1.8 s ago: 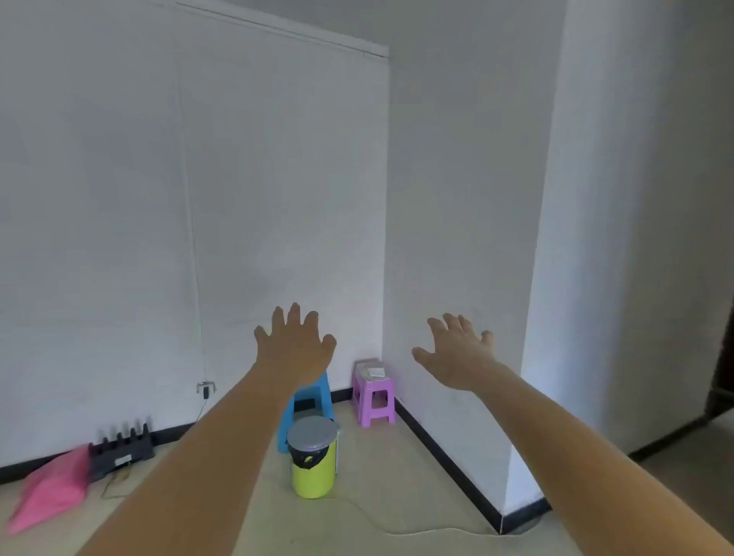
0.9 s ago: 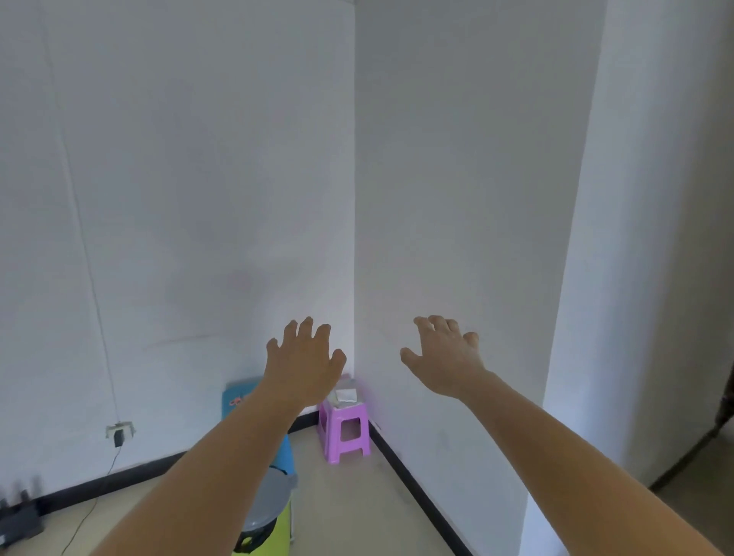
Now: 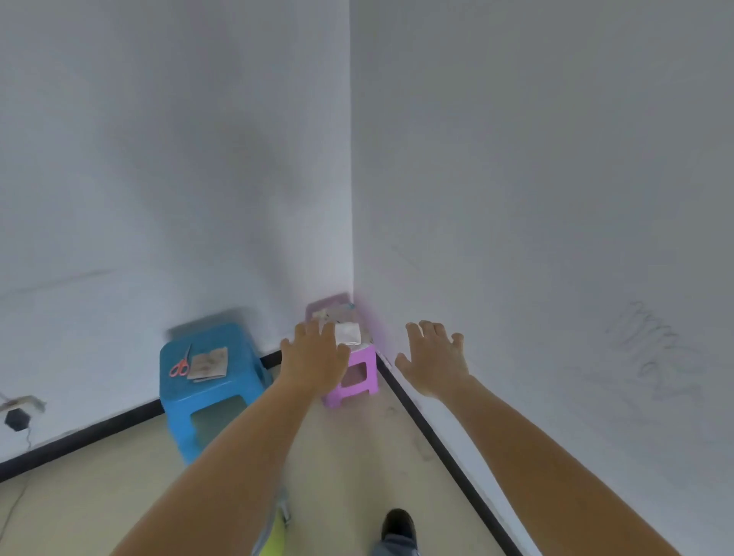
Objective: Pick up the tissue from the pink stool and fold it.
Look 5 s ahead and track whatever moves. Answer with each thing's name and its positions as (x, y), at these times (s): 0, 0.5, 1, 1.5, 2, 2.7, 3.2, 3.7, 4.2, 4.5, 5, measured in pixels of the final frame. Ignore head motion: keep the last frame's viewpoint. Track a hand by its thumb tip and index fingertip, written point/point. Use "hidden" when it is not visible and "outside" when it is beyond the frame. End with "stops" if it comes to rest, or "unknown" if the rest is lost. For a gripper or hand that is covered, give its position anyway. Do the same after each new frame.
white tissue: (347, 334) (347, 334) (347, 334) (347, 333) (355, 310) (410, 250) (504, 386) hidden hidden hidden hidden
left hand: (341, 339)/(331, 319) (339, 286)/(335, 286) (331, 318)/(330, 321) (338, 326)/(338, 321) (346, 304)/(343, 304) (410, 231)/(414, 228) (546, 374)/(566, 379) outside unknown
right hand: (401, 349)/(409, 324) (374, 285)/(379, 280) (363, 315)/(368, 315) (351, 331)/(360, 326) (361, 311)/(365, 308) (408, 248)/(428, 250) (504, 390)/(512, 394) unknown

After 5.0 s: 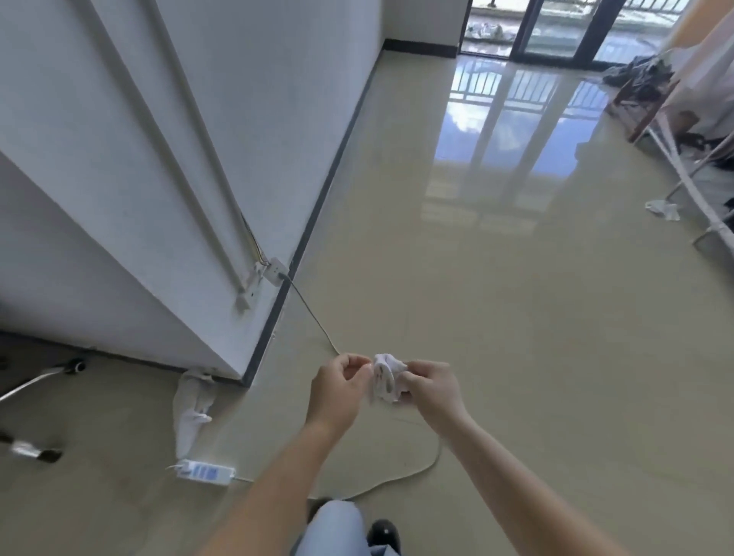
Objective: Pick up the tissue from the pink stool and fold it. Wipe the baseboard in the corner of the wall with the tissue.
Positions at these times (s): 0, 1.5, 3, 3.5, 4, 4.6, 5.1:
white tissue: (389, 377) (267, 375) (266, 359) (249, 381) (275, 332) (263, 351) (268, 349)
left hand: (375, 365)/(373, 368) (244, 353)/(244, 347) (244, 346)/(253, 332) (243, 349)/(252, 331) (256, 335)/(257, 325) (255, 331)/(262, 314) (257, 330)/(263, 314)
right hand: (396, 379)/(397, 393) (268, 379)/(270, 375) (268, 360)/(265, 362) (254, 379)/(248, 381) (278, 334)/(275, 334) (265, 347)/(264, 348) (272, 348)/(269, 350)

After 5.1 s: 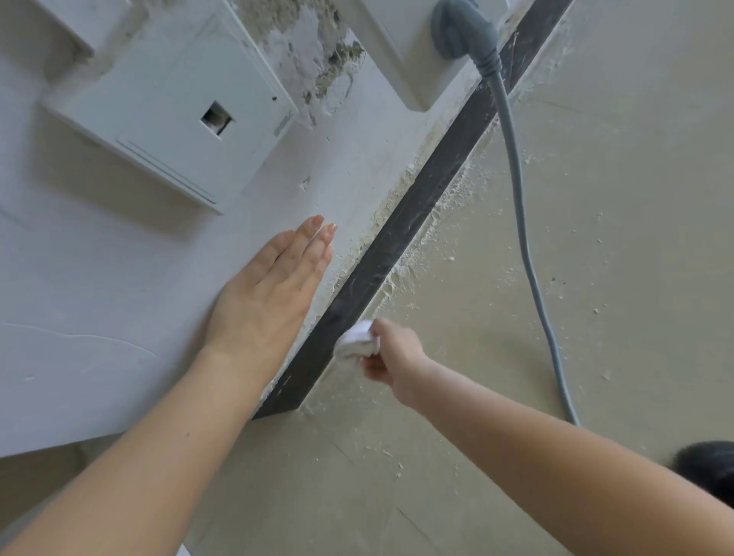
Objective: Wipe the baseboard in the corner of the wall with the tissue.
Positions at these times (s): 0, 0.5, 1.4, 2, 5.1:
white tissue: (357, 342) (407, 230) (422, 226) (426, 226) (463, 133)
left hand: (312, 289)/(341, 234) (308, 287)/(339, 234) (310, 291)/(340, 235) (319, 290)/(343, 233) (416, 183)/(381, 163)
right hand: (371, 336)/(361, 340) (422, 230)/(406, 230) (437, 225)/(431, 225) (443, 221)/(433, 217) (475, 127)/(464, 129)

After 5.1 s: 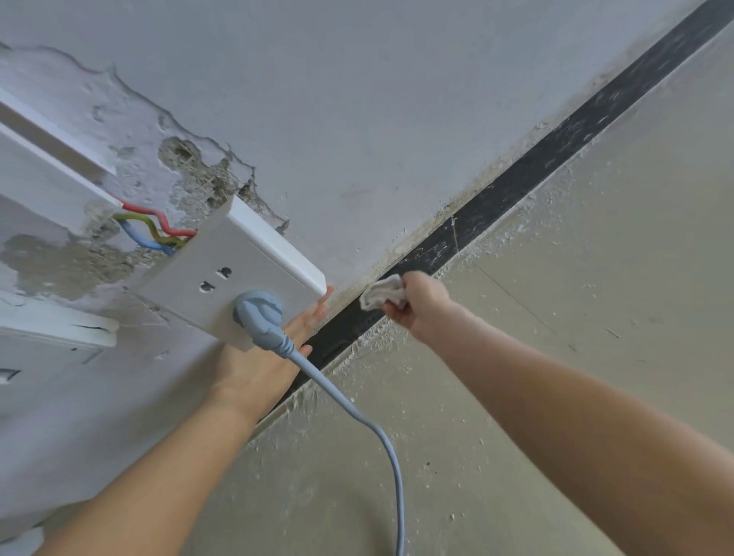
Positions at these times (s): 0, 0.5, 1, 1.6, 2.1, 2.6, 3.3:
white tissue: (383, 293) (434, 305) (440, 310) (419, 274) (395, 311) (500, 201) (500, 217)
left hand: (314, 338)/(303, 299) (320, 432)/(314, 400) (439, 239)/(473, 183) (417, 225)/(458, 162) (411, 218)/(456, 161) (413, 218)/(457, 161) (480, 166)/(521, 116)
right hand: (396, 290)/(385, 291) (445, 297)/(437, 295) (455, 305)/(447, 302) (435, 258)/(428, 258) (409, 306)/(401, 310) (509, 209)/(489, 204) (517, 212)/(502, 213)

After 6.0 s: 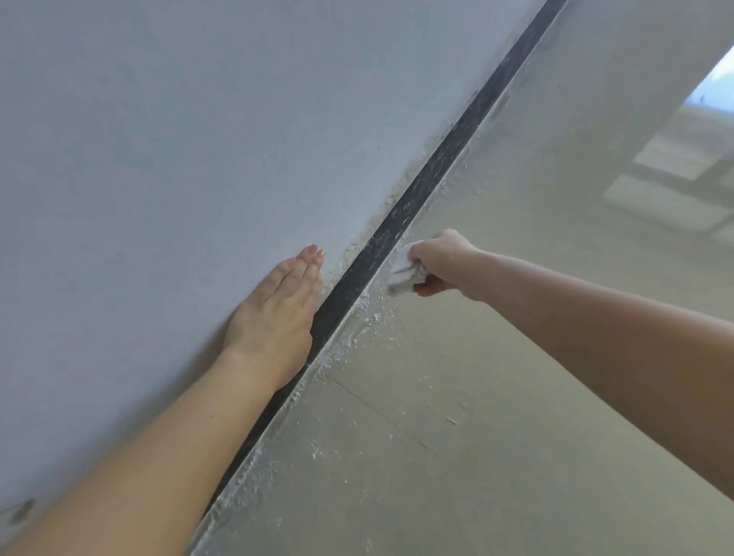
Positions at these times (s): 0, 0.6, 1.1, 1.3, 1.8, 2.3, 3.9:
white tissue: (405, 272) (376, 271) (313, 374) (320, 349) (337, 327) (398, 226) (430, 193)
left hand: (312, 307)/(327, 252) (330, 234)/(355, 178) (331, 242)/(351, 187) (337, 239)/(358, 183) (346, 227)/(373, 176) (351, 217)/(370, 192) (338, 222)/(377, 185)
right hand: (415, 262)/(412, 264) (391, 259)/(383, 265) (328, 372)/(315, 374) (333, 332)/(329, 330) (355, 316)/(349, 320) (407, 228)/(394, 228) (448, 186)/(437, 193)

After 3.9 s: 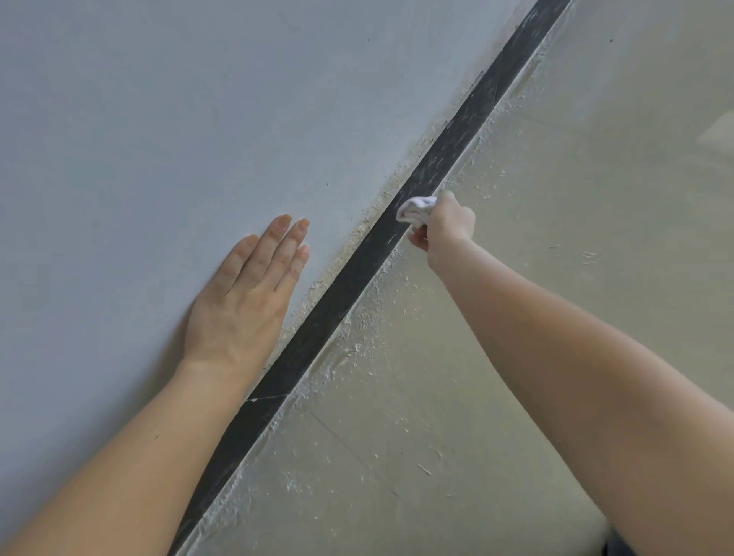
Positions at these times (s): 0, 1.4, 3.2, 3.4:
white tissue: (416, 211) (403, 240) (412, 218) (456, 167)
right hand: (436, 203)/(425, 210) (419, 237)/(415, 238) (425, 201)/(421, 197) (469, 162)/(467, 163)

